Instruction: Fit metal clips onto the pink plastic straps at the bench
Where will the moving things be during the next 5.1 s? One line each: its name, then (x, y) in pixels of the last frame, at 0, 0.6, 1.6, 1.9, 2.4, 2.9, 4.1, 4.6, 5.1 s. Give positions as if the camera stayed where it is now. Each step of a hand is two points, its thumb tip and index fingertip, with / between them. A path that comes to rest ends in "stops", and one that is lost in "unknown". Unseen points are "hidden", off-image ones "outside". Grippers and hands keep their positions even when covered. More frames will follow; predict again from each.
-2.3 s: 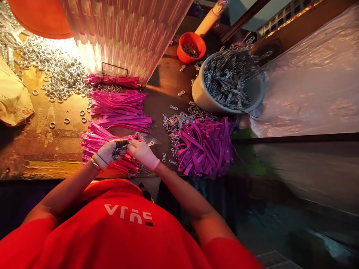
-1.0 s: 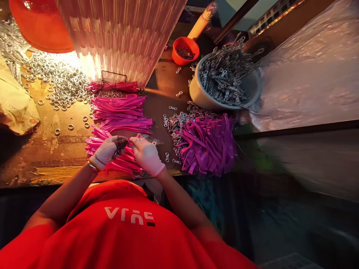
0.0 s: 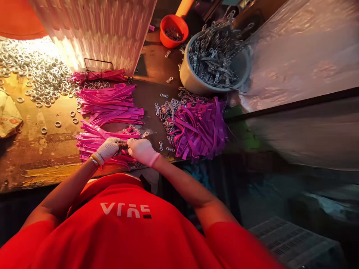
handful of metal clips: (122, 147) (118, 151) (121, 141) (112, 136) (117, 132) (113, 143) (116, 144) (117, 148) (116, 151)
pink plastic strap: (124, 149) (113, 140) hidden hidden hidden hidden hidden hidden hidden
pink plastic strap: hidden hidden hidden (117, 122) (124, 128) (118, 137) (119, 138) (119, 145) (120, 134)
left hand: (129, 144)/(126, 149) (126, 141)/(130, 141) (126, 130)/(124, 135) (118, 122)/(119, 126) (128, 129)/(127, 131) (122, 140)/(117, 146) (123, 143)/(118, 148) (124, 149)/(119, 153) unknown
right hand: (127, 149)/(130, 145) (158, 139)/(156, 138) unknown

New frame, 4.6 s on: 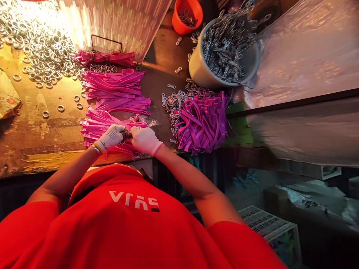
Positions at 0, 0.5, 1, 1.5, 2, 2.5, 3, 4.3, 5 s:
handful of metal clips: (125, 136) (123, 139) (121, 141) (129, 141) (137, 142) (135, 132) (117, 126) hidden (118, 123)
pink plastic strap: (126, 133) (125, 123) hidden hidden hidden hidden hidden hidden hidden
right hand: (129, 138)/(133, 134) (152, 118)/(155, 119) (162, 100)/(161, 100) (138, 136)/(133, 131) (147, 128)/(145, 122) (143, 124)/(141, 121) (151, 116)/(150, 114) (126, 117)/(126, 119) (136, 116)/(137, 124)

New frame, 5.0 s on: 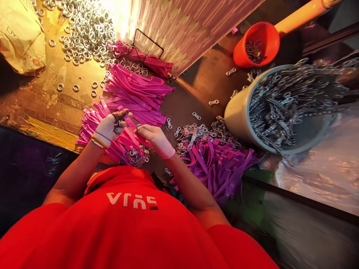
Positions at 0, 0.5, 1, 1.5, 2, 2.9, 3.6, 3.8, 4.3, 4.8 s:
handful of metal clips: (118, 125) (125, 136) (132, 147) (135, 150) hidden hidden (135, 138) (132, 143) (124, 129) (140, 137)
pink plastic strap: (131, 124) (134, 133) (134, 138) (138, 139) (126, 135) hidden hidden hidden hidden hidden
pink plastic strap: hidden hidden hidden hidden hidden (147, 120) (140, 131) (142, 131) (133, 134) (145, 137)
small metal clip: (169, 123) (169, 123) (169, 123) (169, 123) (169, 123) (162, 125) (142, 131) hidden hidden hidden
left hand: (126, 114)/(127, 113) (135, 126)/(132, 132) (137, 150)/(135, 152) (139, 149)/(135, 154) (110, 122)/(113, 121) (137, 124)/(135, 123) (147, 138)/(137, 140) (146, 139)/(137, 142) (136, 123)/(136, 124) (147, 137)/(148, 136)
right hand: (136, 128)/(135, 135) (139, 129)/(133, 124) (142, 145)/(139, 139) (141, 150)/(145, 149) (144, 151)/(148, 149) (161, 126)/(158, 123) (143, 134)/(139, 132) (142, 139)/(140, 140) (153, 134)/(152, 135) (155, 141)/(150, 142)

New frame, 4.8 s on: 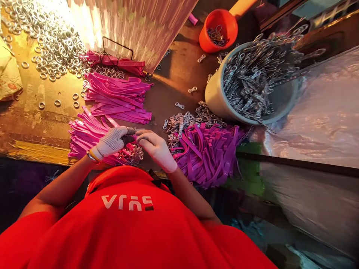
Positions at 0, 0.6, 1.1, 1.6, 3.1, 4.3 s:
handful of metal clips: (127, 138) (121, 147) (126, 146) hidden (123, 150) (114, 136)
pink plastic strap: (132, 137) (121, 134) (126, 136) (121, 136) hidden hidden
left hand: (134, 138)/(135, 136) (131, 147)/(125, 151) (134, 146)/(127, 151) unknown
right hand: (140, 139)/(137, 141) (132, 144)/(130, 142) (134, 146)/(133, 138) (131, 149)/(137, 144) (135, 135)/(134, 132) (132, 115)/(132, 120)

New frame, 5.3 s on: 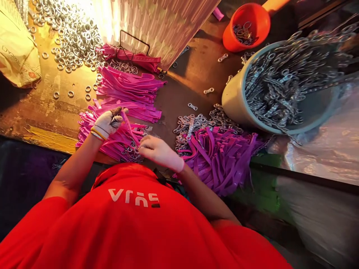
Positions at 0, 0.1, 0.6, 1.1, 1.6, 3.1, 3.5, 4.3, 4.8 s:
handful of metal clips: (114, 119) (112, 115) (114, 126) (121, 137) (116, 143) hidden (120, 138) (125, 145) (127, 147)
pink plastic strap: (130, 129) (126, 131) (134, 146) (136, 150) (136, 150) (121, 136) hidden hidden hidden
small metal clip: (192, 106) (192, 106) (192, 106) (192, 106) (192, 106) (192, 106) (191, 103) (137, 132) hidden
left hand: (121, 109)/(124, 109) (118, 105)/(119, 105) (124, 119)/(123, 120) (133, 134)/(126, 140) (129, 133)/(124, 142) (106, 127)/(111, 120) (127, 129)/(131, 129) (138, 141)/(135, 147) (138, 143)/(131, 148)
right hand: (139, 150)/(140, 157) (136, 158)/(138, 166) (131, 121)/(126, 119) (134, 133)/(132, 132) (129, 133)/(123, 128) (134, 147)/(141, 142) (193, 105)/(193, 101) (138, 135)/(129, 129) (135, 142)/(135, 147)

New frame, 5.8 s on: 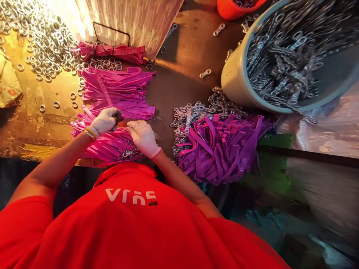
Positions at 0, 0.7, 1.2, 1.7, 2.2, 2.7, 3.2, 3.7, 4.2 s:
handful of metal clips: hidden (115, 146) (118, 151) (117, 148) (116, 144) (122, 150) (122, 155) (127, 153) hidden
pink plastic strap: (106, 93) (116, 133) (113, 138) (115, 142) hidden hidden hidden hidden hidden
left hand: (125, 119)/(123, 121) (125, 142)/(119, 148) (127, 147)/(122, 155) unknown
right hand: (128, 129)/(126, 127) (128, 138)/(126, 135) (128, 145)/(130, 139) (128, 150)/(136, 145) (177, 111)/(177, 110) (132, 145)/(122, 139) (134, 143)/(132, 137) (140, 141)/(140, 134) (137, 142)/(138, 139)

